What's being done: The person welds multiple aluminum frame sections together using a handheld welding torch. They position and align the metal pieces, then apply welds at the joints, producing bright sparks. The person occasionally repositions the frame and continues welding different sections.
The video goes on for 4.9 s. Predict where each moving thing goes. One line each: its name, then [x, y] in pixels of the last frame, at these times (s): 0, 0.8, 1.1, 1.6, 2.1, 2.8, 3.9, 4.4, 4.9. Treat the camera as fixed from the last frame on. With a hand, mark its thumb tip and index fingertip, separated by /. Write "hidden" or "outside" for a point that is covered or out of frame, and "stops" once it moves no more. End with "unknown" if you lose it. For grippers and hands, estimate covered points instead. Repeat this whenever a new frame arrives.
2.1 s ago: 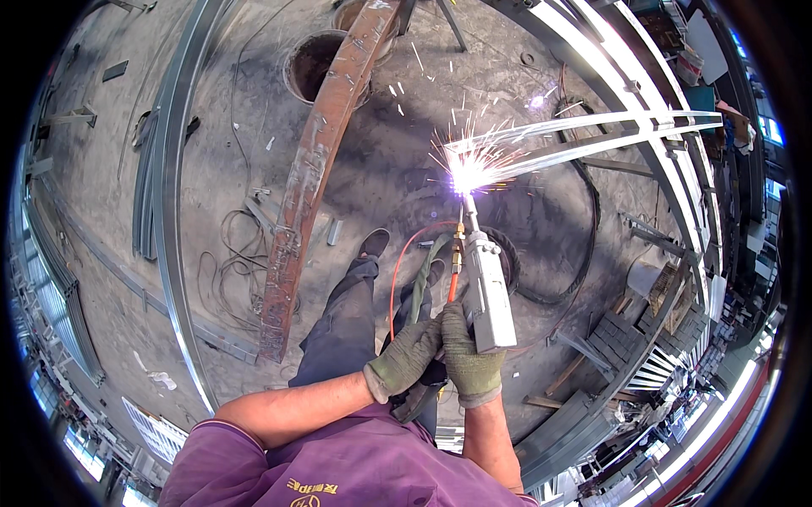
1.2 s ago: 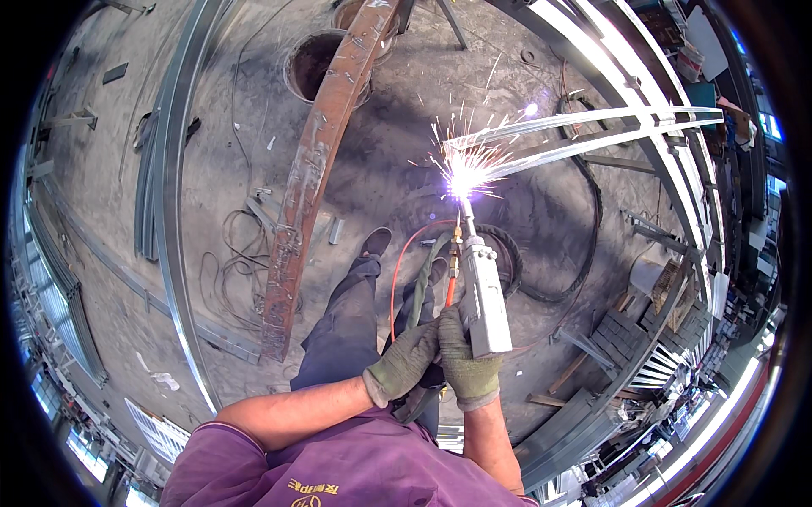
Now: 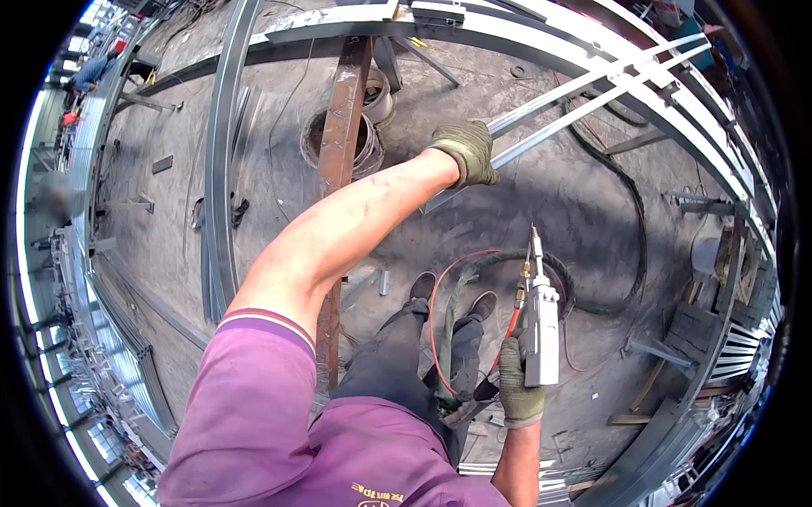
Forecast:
handheld welding torch: [540, 324] [529, 317] [526, 314] [525, 316] [527, 311] [543, 329] [581, 297] [531, 286] [503, 281]
narrow rectangular aluminum frame: [565, 108] [583, 138] [577, 132] stops
left hand: [498, 182]/[478, 142] [544, 161]/[520, 143] [459, 169]/[448, 168] [430, 294]/[423, 292] [421, 318]/[413, 316] [397, 369]/[375, 360] [462, 436]/[459, 432] [480, 300]/[497, 254] [476, 309]/[497, 258]
right hand: [504, 346]/[508, 338] [497, 339]/[502, 334] [495, 339]/[498, 336] [494, 339]/[498, 334] [495, 339]/[504, 330] [507, 348]/[511, 341] [539, 313]/[550, 295] [496, 282]/[505, 271] [479, 272]/[487, 260]

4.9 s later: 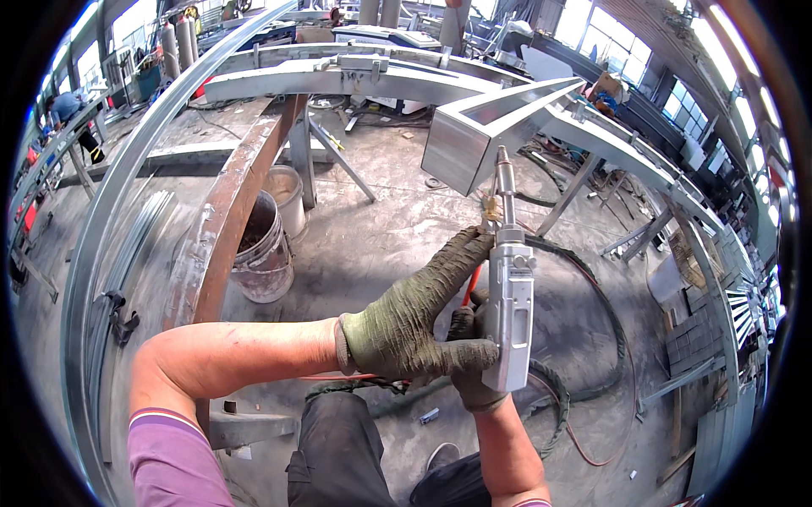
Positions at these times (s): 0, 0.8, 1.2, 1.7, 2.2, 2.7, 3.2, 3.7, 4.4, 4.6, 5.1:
handheld welding torch: [510, 298] [498, 290] [500, 287] [501, 288] [501, 289] [498, 291] [495, 293] [493, 295] [489, 298] stops
left hand: [484, 363]/[489, 234] [481, 349]/[480, 234] [478, 343]/[479, 227] [480, 343]/[480, 225] [478, 347]/[478, 226] [478, 346]/[478, 228] [477, 352]/[475, 230] [476, 352]/[474, 233] [475, 357]/[472, 245] stops
right hand: [457, 320]/[463, 297] [429, 321]/[460, 287] [429, 322]/[458, 288] [425, 326]/[454, 293] [426, 330]/[454, 301] [425, 335]/[453, 301] [425, 334]/[451, 304] [424, 333]/[450, 307] [420, 340]/[450, 306] [422, 347]/[450, 307] [429, 345]/[450, 307]

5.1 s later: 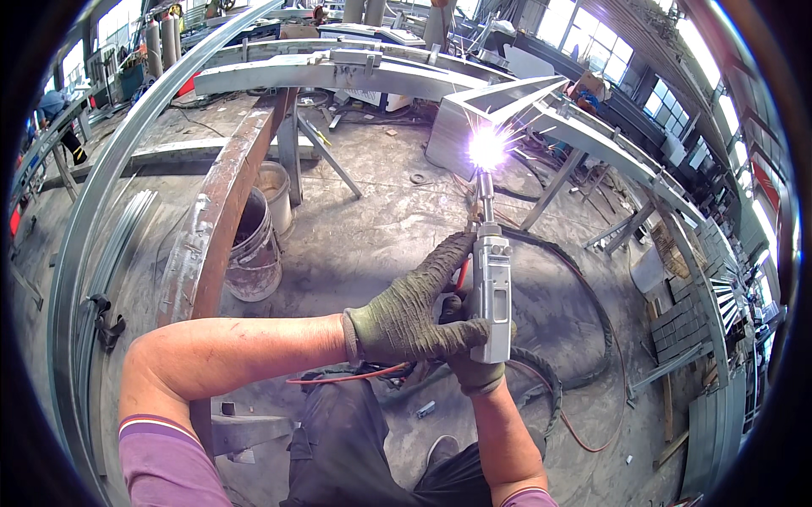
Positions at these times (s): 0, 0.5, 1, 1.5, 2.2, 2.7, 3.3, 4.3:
handheld welding torch: [492, 284] [489, 287] [487, 290] [485, 292] [481, 297] stops
left hand: [484, 338]/[472, 232] [483, 340]/[469, 238] [481, 343]/[467, 240] [479, 343]/[465, 243] [473, 348]/[462, 247] stops
right hand: [434, 331]/[451, 294] [428, 328]/[449, 299] [434, 324]/[448, 302] [431, 327]/[446, 308] stops

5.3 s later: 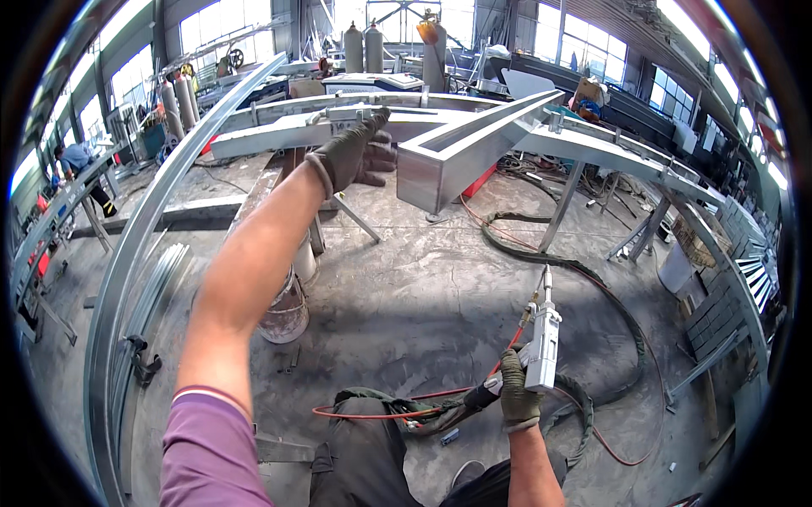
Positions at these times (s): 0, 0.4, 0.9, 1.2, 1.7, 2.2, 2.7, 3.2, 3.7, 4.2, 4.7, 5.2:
handheld welding torch: [543, 340] [557, 353] [552, 348] [557, 342] [552, 340] [552, 339] [555, 344] [495, 345] [478, 338] stops
narrow rectangular aluminum frame: [482, 142] [477, 139] [471, 146] [469, 146] [485, 145] [486, 155] [458, 155] stops
left hand: [383, 119]/[392, 150] [433, 128]/[444, 145] [446, 173]/[418, 168] [451, 154]/[425, 157] [477, 182]/[442, 161] [472, 173]/[444, 152] [418, 280]/[414, 261] [448, 416]/[456, 326] [444, 407]/[455, 324] stops
right hand: [504, 358]/[511, 348] [516, 369]/[524, 361] [513, 364]/[522, 355] [519, 359]/[523, 353] [515, 360]/[522, 351] [514, 356]/[522, 346] [510, 362]/[519, 343] [447, 366]/[454, 356] [429, 376]/[443, 369] [429, 379]/[443, 368] [433, 386]/[450, 360] [433, 383]/[450, 362]

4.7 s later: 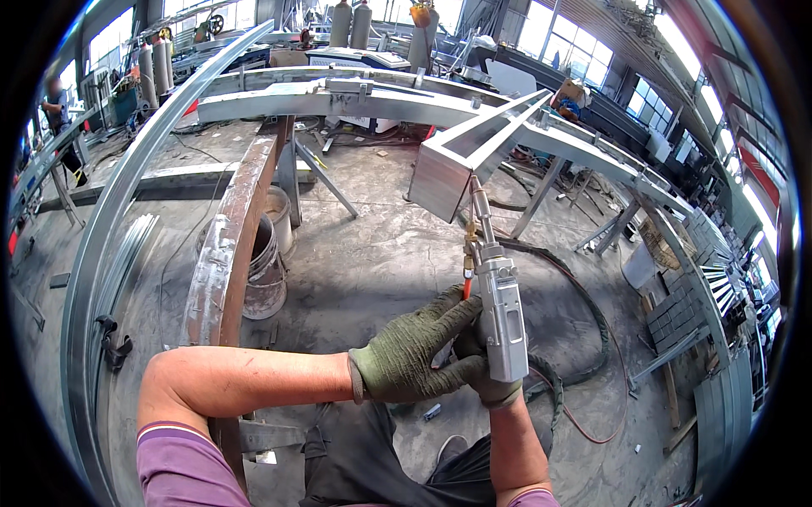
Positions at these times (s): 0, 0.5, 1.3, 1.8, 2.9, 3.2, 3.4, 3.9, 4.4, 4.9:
left hand: [475, 371]/[478, 293] [475, 371]/[479, 296] [474, 372]/[480, 295] [474, 371]/[478, 301] [472, 367]/[477, 302] [472, 367]/[477, 302] [474, 367]/[478, 303] [475, 368]/[478, 309] [470, 368]/[476, 304] [474, 368]/[475, 313]
right hand: [455, 354]/[466, 330] [454, 351]/[466, 332] [453, 357]/[464, 333] [455, 356]/[466, 336] [450, 354]/[467, 339] [449, 353]/[464, 337] [449, 353]/[463, 337] [446, 356]/[461, 335] [445, 355]/[461, 346] [441, 355]/[456, 340]

